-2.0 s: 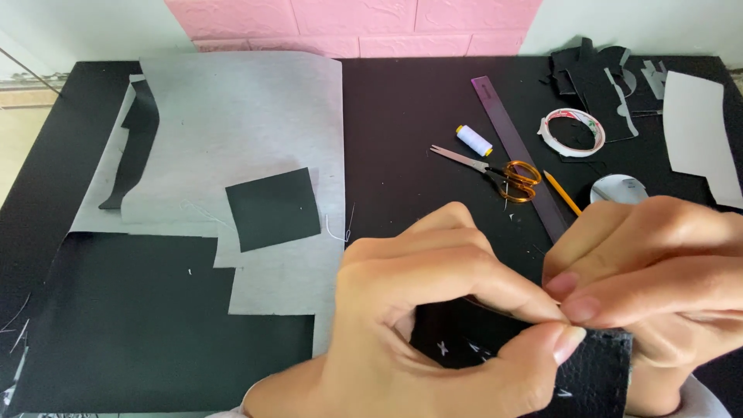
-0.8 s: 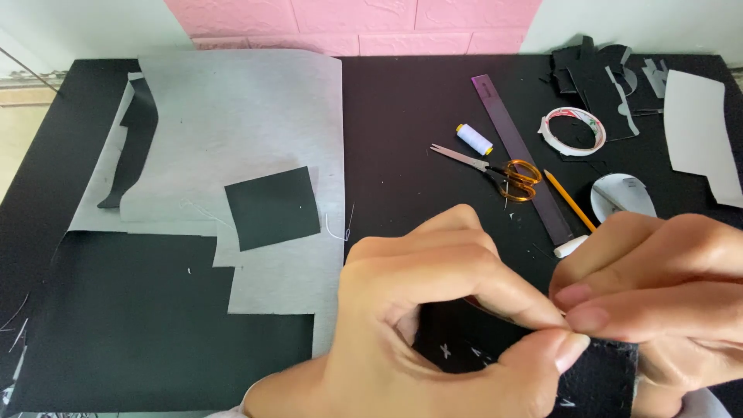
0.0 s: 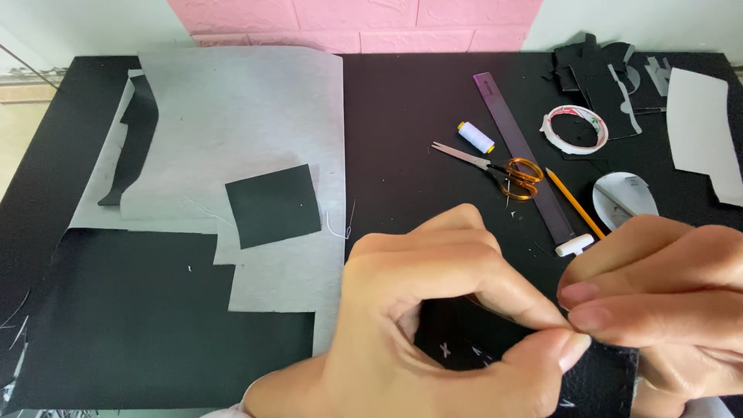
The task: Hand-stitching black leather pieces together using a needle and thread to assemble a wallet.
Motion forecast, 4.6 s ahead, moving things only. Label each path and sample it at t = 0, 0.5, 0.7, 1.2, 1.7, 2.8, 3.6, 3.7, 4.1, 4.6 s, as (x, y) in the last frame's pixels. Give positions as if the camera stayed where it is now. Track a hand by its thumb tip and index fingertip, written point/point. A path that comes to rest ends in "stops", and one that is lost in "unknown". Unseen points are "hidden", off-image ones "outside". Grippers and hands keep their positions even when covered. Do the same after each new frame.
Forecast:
black leather wallet panel with stitched stars: (525, 369) (535, 380) (535, 380) (526, 379) (517, 370) (513, 364) (518, 371) stops
left hand: (571, 327)/(558, 345) (587, 344)/(569, 350) (590, 344)/(571, 350) (578, 341)/(555, 353) (571, 345)/(535, 362) (560, 317)/(553, 317) (559, 325)/(559, 331) (561, 325)/(558, 331) (563, 325)/(555, 331) (565, 333)/(556, 334)
right hand: (587, 334)/(589, 316) (616, 384)/(603, 324) (601, 351)/(608, 323) (604, 353)/(603, 325) (610, 344)/(577, 324) (603, 295)/(582, 300) (595, 298)/(587, 309) (590, 293)/(589, 311) (602, 306)/(597, 313) (601, 306)/(602, 313)

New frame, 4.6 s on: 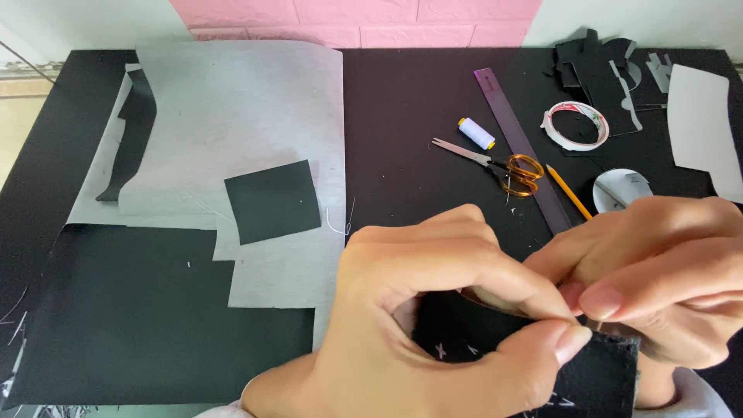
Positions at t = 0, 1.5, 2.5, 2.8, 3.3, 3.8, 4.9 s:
black leather wallet panel with stitched stars: (527, 368) (526, 373) (524, 374) (512, 356) (513, 357) (525, 365) (527, 367)
left hand: (573, 326)/(563, 327) (571, 321)/(556, 327) (567, 318)/(547, 330) (552, 296)/(541, 308) (558, 303)/(554, 302) (566, 316)/(563, 315) (566, 321)/(563, 321)
right hand: (606, 300)/(608, 307) (602, 350)/(599, 320) (605, 370)/(600, 329) (588, 272)/(565, 275) (620, 299)/(584, 292) (600, 301)/(599, 297) (621, 296)/(612, 310)

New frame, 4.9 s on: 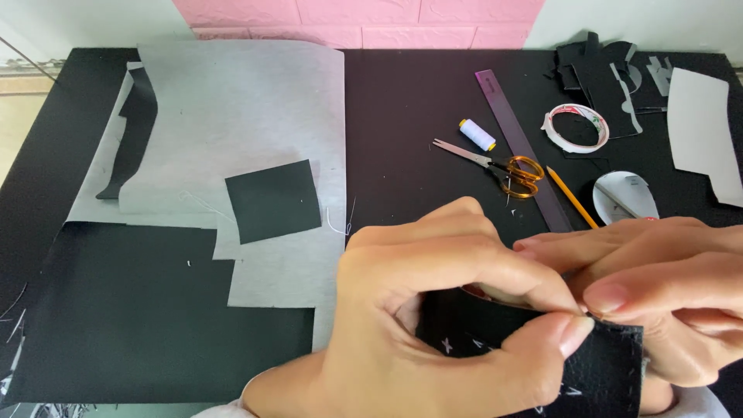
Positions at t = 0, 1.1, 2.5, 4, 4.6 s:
black leather wallet panel with stitched stars: (531, 363) (534, 368) (497, 233) (489, 257) (513, 302)
sewing needle with black thread: hidden hidden hidden (550, 218) (564, 267)
left hand: (569, 319)/(567, 318) (580, 321)/(573, 321) (515, 172)/(516, 184) (534, 207)/(521, 224) (558, 272)/(539, 246)
right hand: (623, 296)/(614, 309) (608, 357)/(610, 319) (688, 140)/(677, 159) (568, 209)/(551, 210) (596, 276)/(572, 263)

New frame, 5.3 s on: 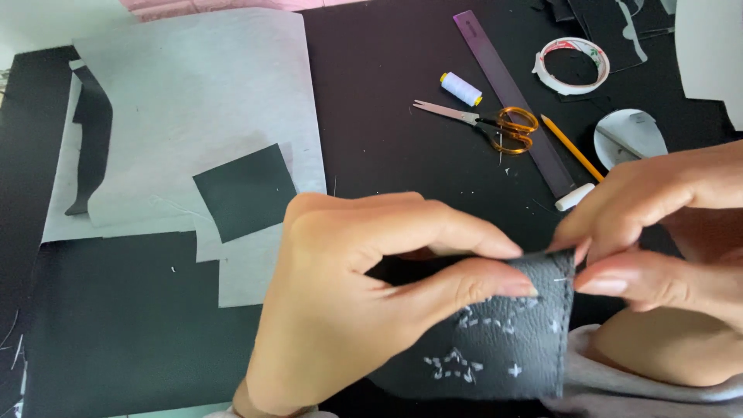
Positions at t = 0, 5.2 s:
black leather wallet panel with stitched stars: (476, 329) (462, 241)
sewing needle with black thread: (563, 280) (512, 205)
left hand: (531, 275)/(510, 258) (441, 178)/(453, 192)
right hand: (643, 306)/(597, 287) (528, 217)/(560, 251)

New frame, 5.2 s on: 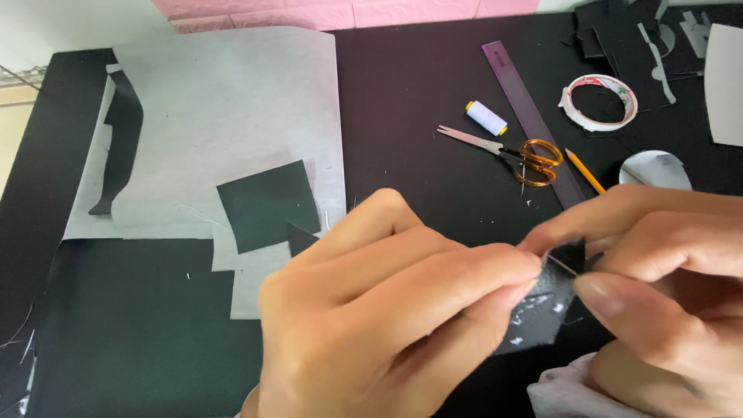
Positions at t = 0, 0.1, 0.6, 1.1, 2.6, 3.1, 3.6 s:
black leather wallet panel with stitched stars: (517, 308) (512, 305) (507, 305) (490, 264) (505, 295) (504, 325) (499, 300)
sewing needle with black thread: (563, 266) (556, 259) (553, 240) (541, 215) hidden hidden hidden
left hand: (510, 250)/(525, 270) (496, 237)/(521, 270) (489, 217)/(528, 256) (468, 189)/(499, 220) (521, 229)/(532, 266) (518, 250)/(528, 272) (516, 237)/(527, 255)
right hand: (583, 282)/(616, 321) (576, 278)/(606, 317) (610, 272)/(569, 281) (638, 254)/(576, 241) (692, 82)/(709, 57) unknown

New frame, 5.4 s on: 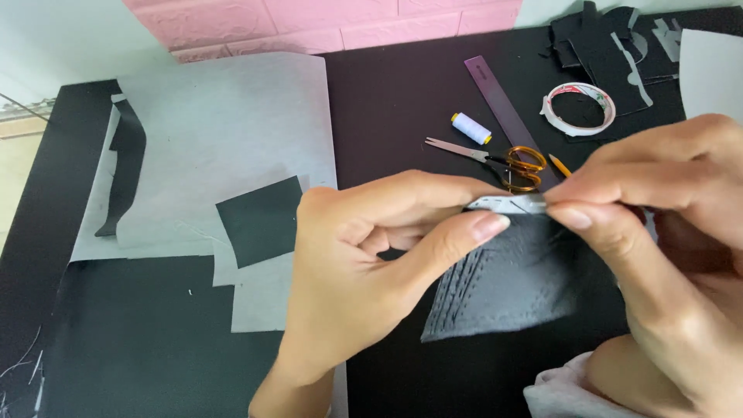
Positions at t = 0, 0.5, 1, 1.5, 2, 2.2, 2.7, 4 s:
black leather wallet panel with stitched stars: (517, 273) (520, 286) (524, 294) (537, 295) (538, 303) (541, 310) (546, 313) (634, 220)
sewing needle with black thread: hidden hidden (554, 247) (575, 263) (560, 267) (559, 269) (554, 274) (568, 251)
left hand: (495, 225)/(499, 202) (509, 247)/(512, 225) (515, 255)/(515, 233) (520, 257)/(522, 242) (517, 257)/(512, 239) (525, 266)/(520, 247) (528, 270)/(525, 256) (553, 288)/(575, 275)

